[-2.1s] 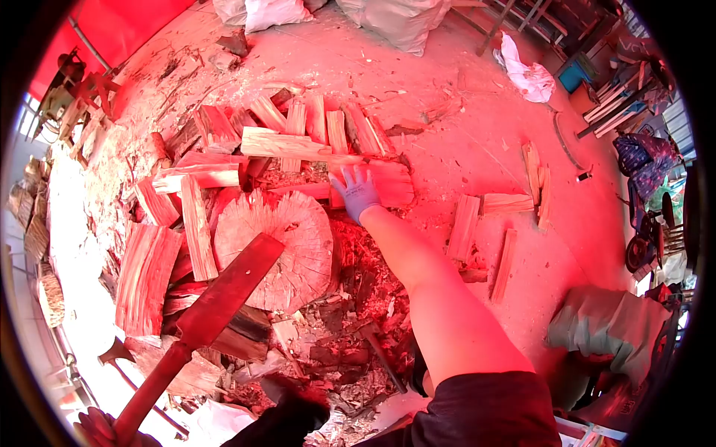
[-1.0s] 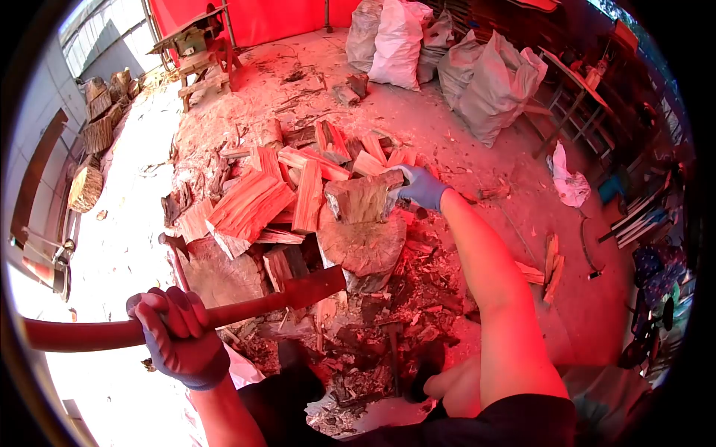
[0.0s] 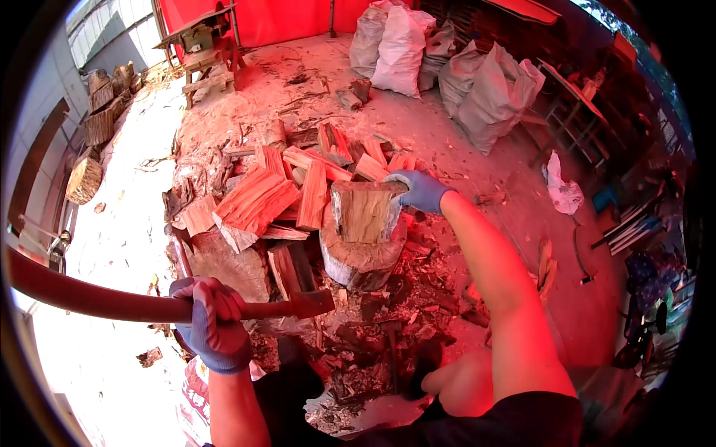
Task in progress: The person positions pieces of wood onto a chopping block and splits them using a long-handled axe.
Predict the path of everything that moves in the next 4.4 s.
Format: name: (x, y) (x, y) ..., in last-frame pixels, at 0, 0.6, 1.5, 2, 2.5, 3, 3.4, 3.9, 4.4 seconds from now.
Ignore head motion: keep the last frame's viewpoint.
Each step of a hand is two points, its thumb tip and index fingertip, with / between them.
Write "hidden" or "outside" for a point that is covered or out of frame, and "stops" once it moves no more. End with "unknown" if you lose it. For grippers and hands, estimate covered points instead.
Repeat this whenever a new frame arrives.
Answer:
long-handled axe: (207, 311) (212, 304) (227, 433) outside (574, 406) (377, 328) (395, 303) (396, 323) (403, 345)
short rough wood slab: (366, 210) (368, 216) (374, 224) (374, 224) (374, 224) (374, 224) (389, 135) (411, 221) (427, 230)
left hand: (191, 283)/(203, 292) (206, 277)/(218, 284) (269, 429)/(287, 413) unknown
right hand: (397, 203)/(389, 182) (399, 212)/(391, 184) (347, 390)/(306, 384) (390, 386)/(385, 382) unknown

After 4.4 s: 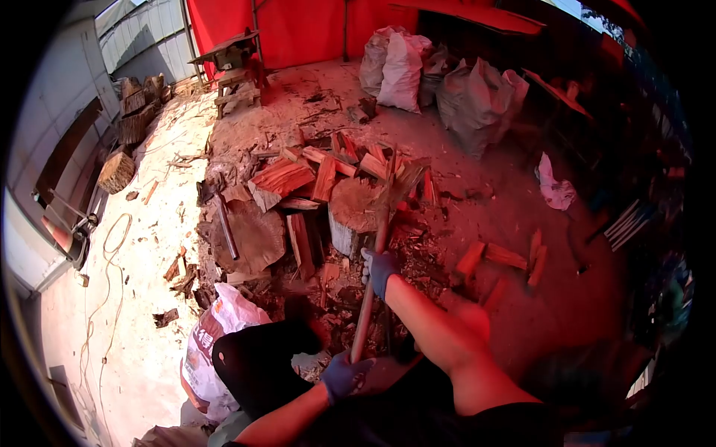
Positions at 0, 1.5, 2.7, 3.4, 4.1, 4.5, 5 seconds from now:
long-handled axe: (378, 251) (378, 265) (284, 244) (245, 221) (250, 217) (251, 216) (262, 207)
large log chunk with dark stripe: (304, 245) (304, 245) (304, 245) (305, 251) (330, 210) (391, 181) (385, 164)
left hand: (374, 361)/(369, 361) (384, 343)/(383, 347) (250, 221)/(247, 214) (269, 210)/(267, 208) (265, 205)/(262, 204) (263, 205)/(262, 203) (272, 195)/(270, 194)
right hand: (362, 249)/(367, 254) (368, 255)/(369, 260) (331, 242)/(335, 259) (298, 222)/(291, 214) (334, 178)/(345, 172) (391, 156)/(408, 154) (378, 148)/(382, 130)

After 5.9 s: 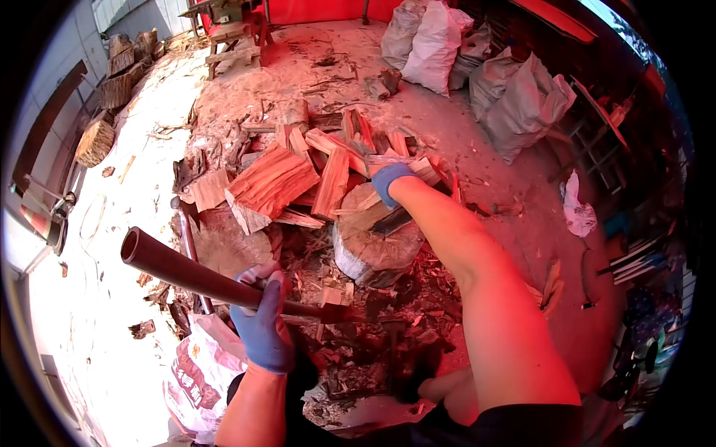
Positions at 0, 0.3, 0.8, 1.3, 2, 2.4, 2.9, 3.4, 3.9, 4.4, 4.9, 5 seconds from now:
long-handled axe: (246, 296) (240, 285) (238, 286) (233, 291) (232, 293) (233, 293) (235, 294) (229, 298) (233, 297) (229, 295) stops
large log chunk with dark stripe: (392, 199) (390, 179) (376, 191) (391, 187) (393, 185) (393, 187) (392, 186) (391, 186) (384, 186) (373, 186) stops
left hand: (274, 279)/(269, 268) (262, 269)/(258, 259) (258, 266)/(256, 257) (248, 269)/(246, 261) (249, 274)/(246, 263) (249, 272)/(247, 263) (251, 274)/(248, 264) (246, 278)/(245, 270) (251, 278)/(249, 267) (251, 275)/(250, 265) stops
right hand: (391, 205)/(386, 188) (406, 202)/(407, 185) (388, 217)/(395, 207) (403, 215)/(409, 205) (404, 203)/(408, 191) (404, 203)/(407, 188) (402, 204)/(405, 190) (401, 199)/(404, 190) (394, 206)/(397, 194) (385, 206)/(390, 194) stops

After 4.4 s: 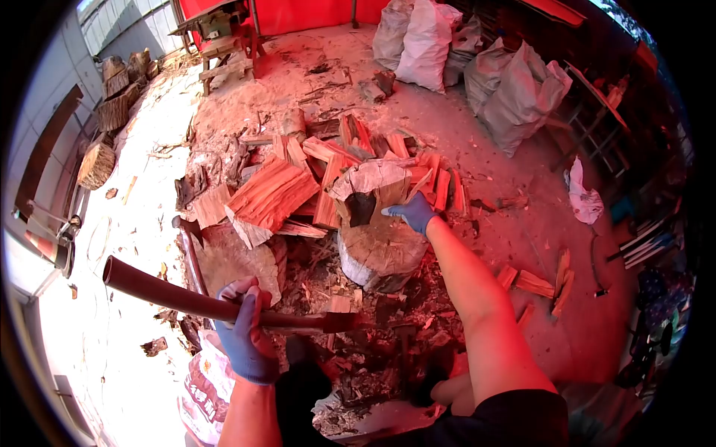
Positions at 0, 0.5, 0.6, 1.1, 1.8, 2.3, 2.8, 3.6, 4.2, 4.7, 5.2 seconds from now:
long-handled axe: (229, 313) (229, 310) (228, 311) (229, 310) (232, 312) (237, 326) outside (453, 395) hidden (389, 325) (392, 336)
large log chunk with dark stripe: (370, 192) (370, 193) (369, 194) (376, 194) (376, 193) (376, 193) (360, 156) stops
left hand: (248, 292)/(249, 282) (248, 290)/(246, 280) (247, 290)/(246, 280) (243, 290)/(243, 280) (245, 292)/(243, 282) (244, 305)/(247, 290) outside outside unknown
right hand: (385, 211)/(390, 198) (384, 210)/(386, 196) (384, 210)/(386, 196) (390, 208)/(390, 198) (392, 213)/(393, 204) (417, 233)/(416, 231) (376, 405)/(335, 408) (420, 417)/(412, 418) unknown

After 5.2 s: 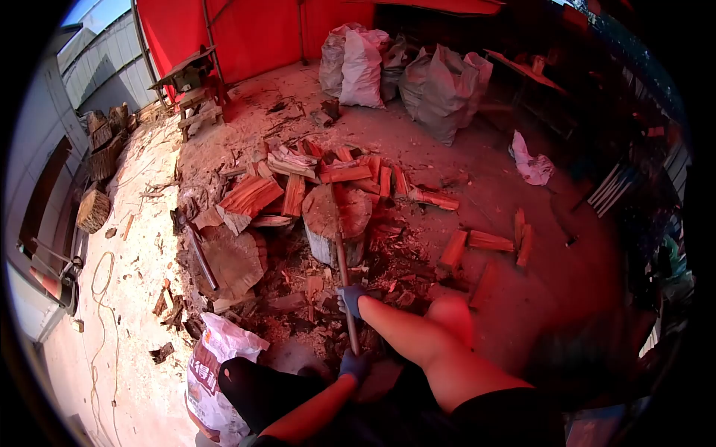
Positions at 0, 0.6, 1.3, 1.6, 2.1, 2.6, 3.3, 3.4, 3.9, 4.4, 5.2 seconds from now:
long-handled axe: (343, 274) (336, 273) (268, 265) (246, 219) (248, 175) (245, 180) (255, 184) (258, 180) (250, 172) (244, 184) (264, 188)
large log chunk with dark stripe: (293, 164) (293, 164) (293, 164) (293, 164) (303, 153) (379, 165) (428, 222) stops
split wood wedge with grey side: hidden hidden hidden hidden hidden (340, 171) (337, 180) (344, 181) (391, 190) (439, 201) (439, 201)
long narrow split stick: (293, 196) (293, 196) (293, 196) (293, 196) (293, 196) (293, 196) (293, 196) (293, 196) (293, 196) (296, 181) (425, 193)
pair of split firewood pieces: hidden hidden hidden hidden (326, 131) (326, 131) (326, 131) (326, 131) (326, 131) (326, 131) (347, 173)
left hand: (371, 350)/(364, 352) (320, 363)/(316, 332) (261, 218)/(246, 227) (239, 198)/(238, 207) (251, 165)/(253, 169) (237, 169)/(240, 170) (237, 169)/(237, 171) (240, 165)/(240, 167) (243, 163)/(242, 162) (232, 178)/(229, 173) (238, 176)/(227, 166)
right hand: (333, 284)/(337, 291) (328, 243)/(326, 257) (295, 254)/(288, 286) (309, 206)/(311, 221) (314, 176)/(320, 154) (392, 164)/(403, 159) (342, 180)/(339, 170) (351, 180)/(347, 172) (356, 159)/(364, 147) (295, 176)/(308, 168) (364, 194)/(371, 173)

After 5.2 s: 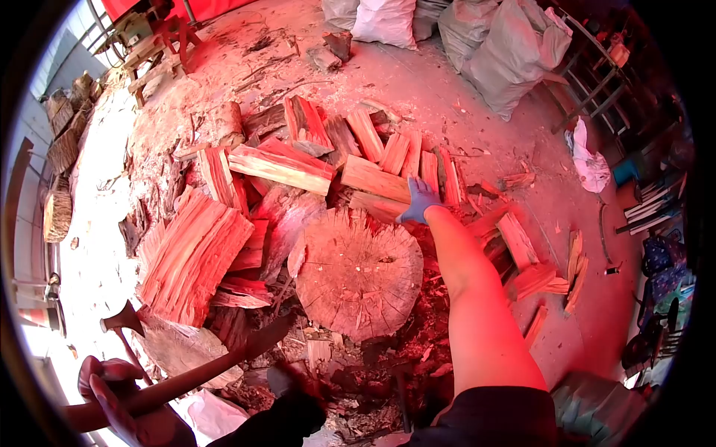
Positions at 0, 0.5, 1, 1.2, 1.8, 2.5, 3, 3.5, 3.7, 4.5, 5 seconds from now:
long-handled axe: (190, 380) (214, 367) (219, 362) (213, 362) (161, 392) (151, 430) outside outside outside hidden hidden
pair of split firewood pieces: (377, 189) (388, 194) (529, 220) (515, 248) stops
pale yellowish split log: (281, 169) (281, 169) (281, 169) (281, 169) (281, 165) (381, 182) (358, 285) (360, 301) (359, 301) (387, 338) (387, 338)
left hand: (123, 429)/(88, 361) (123, 411)/(86, 348) (104, 378)/(83, 340) (109, 384)/(85, 340) (102, 395)/(93, 357) (125, 419)/(114, 387) (142, 442)/(136, 426) outside outside unknown
right hand: (401, 219)/(415, 175) (399, 231)/(420, 195) (507, 253)/(534, 225) (447, 225)/(466, 199) (325, 196)/(329, 169) (418, 175)/(427, 177) (381, 264)/(372, 189) (380, 319)/(370, 232) (381, 327)/(378, 231) outside outside

